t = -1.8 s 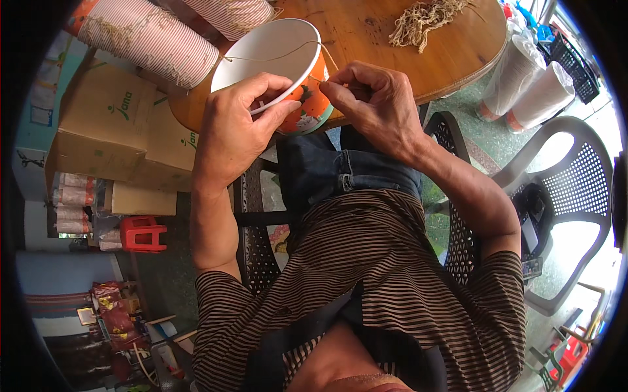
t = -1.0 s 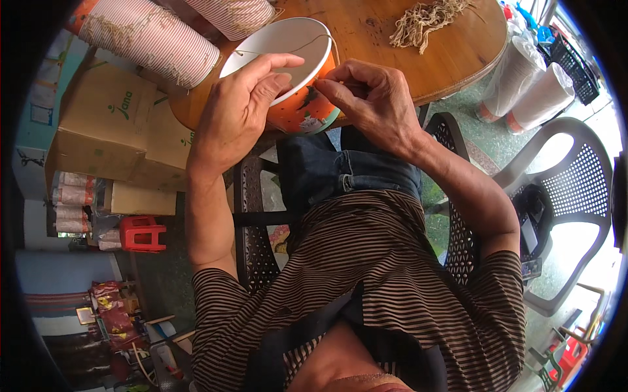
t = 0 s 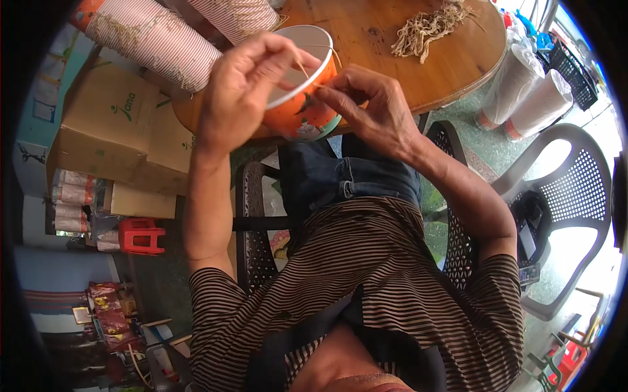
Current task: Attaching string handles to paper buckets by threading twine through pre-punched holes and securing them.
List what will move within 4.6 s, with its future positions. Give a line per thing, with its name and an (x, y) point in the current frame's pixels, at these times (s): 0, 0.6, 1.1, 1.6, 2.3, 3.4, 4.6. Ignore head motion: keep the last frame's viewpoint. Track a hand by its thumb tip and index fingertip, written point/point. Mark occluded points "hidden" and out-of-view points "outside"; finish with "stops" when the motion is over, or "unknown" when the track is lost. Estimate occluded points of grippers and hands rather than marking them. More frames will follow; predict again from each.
orange printed paper bucket: (299, 83) (287, 84) (287, 81) (284, 83) (291, 90) (293, 92) (287, 89)
twine string handle: (322, 46) (327, 73) (313, 47) (314, 54) (325, 61) (328, 60) (307, 67)
left hand: (292, 48)/(304, 58) (318, 68)/(313, 67) (323, 86)/(317, 91) (325, 83)/(323, 91) (324, 81)/(324, 87) (331, 104)/(322, 66) (315, 97)/(315, 93)
right hand: (324, 95)/(326, 91) (347, 96)/(348, 82) (364, 80)/(350, 75) (328, 110)/(331, 82) (331, 98)/(333, 88) (336, 96)/(340, 95) (326, 104)/(329, 97)

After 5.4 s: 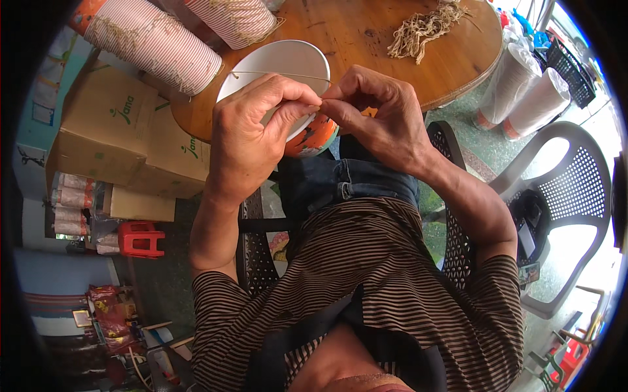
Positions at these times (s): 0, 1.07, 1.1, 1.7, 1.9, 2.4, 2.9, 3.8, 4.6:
orange printed paper bucket: (283, 96) (282, 97) (282, 97) (285, 99) (285, 99) (286, 97) (284, 97) (289, 100) (287, 110)
twine string handle: (306, 76) (312, 81) (312, 81) (313, 79) (315, 82) (312, 81) (309, 82) (311, 77) (341, 88)
left hand: (311, 102)/(310, 99) (308, 97)/(302, 94) (308, 97)/(302, 95) (311, 99)/(312, 102) (309, 98)/(311, 99) (308, 94)/(307, 96) (315, 98)/(311, 96) (312, 111)/(313, 96) (347, 103)/(343, 77)
right hand: (328, 106)/(330, 106) (334, 110)/(328, 102) (334, 109)/(329, 102) (337, 108)/(332, 103) (339, 113)/(331, 112) (340, 109)/(325, 103) (333, 108)/(329, 104) (347, 98)/(343, 101) (354, 84)/(343, 88)

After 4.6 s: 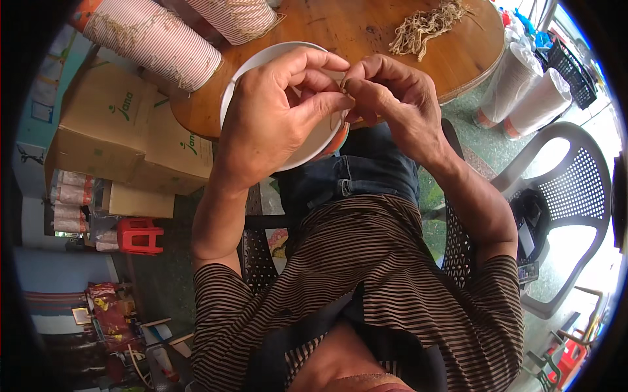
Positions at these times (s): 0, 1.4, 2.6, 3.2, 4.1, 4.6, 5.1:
orange printed paper bucket: (287, 106) (283, 85) (282, 103) (292, 108) (297, 172) (280, 131) (281, 61)
twine string handle: (342, 84) (314, 54) (313, 70) (335, 65) (336, 116) (287, 59) hidden
left hand: (349, 99)/(345, 72) (290, 119)/(290, 96) (304, 136)/(312, 103) (299, 138)/(317, 111) (255, 129)/(269, 120) (199, 81)/(209, 61) (200, 46)/(210, 34)
right hand: (356, 80)/(344, 84) (335, 102)/(332, 94) (355, 143)/(318, 135) (370, 141)/(322, 128) (392, 116)/(376, 102) (402, 203)/(399, 114) (346, 18)/(340, 30)

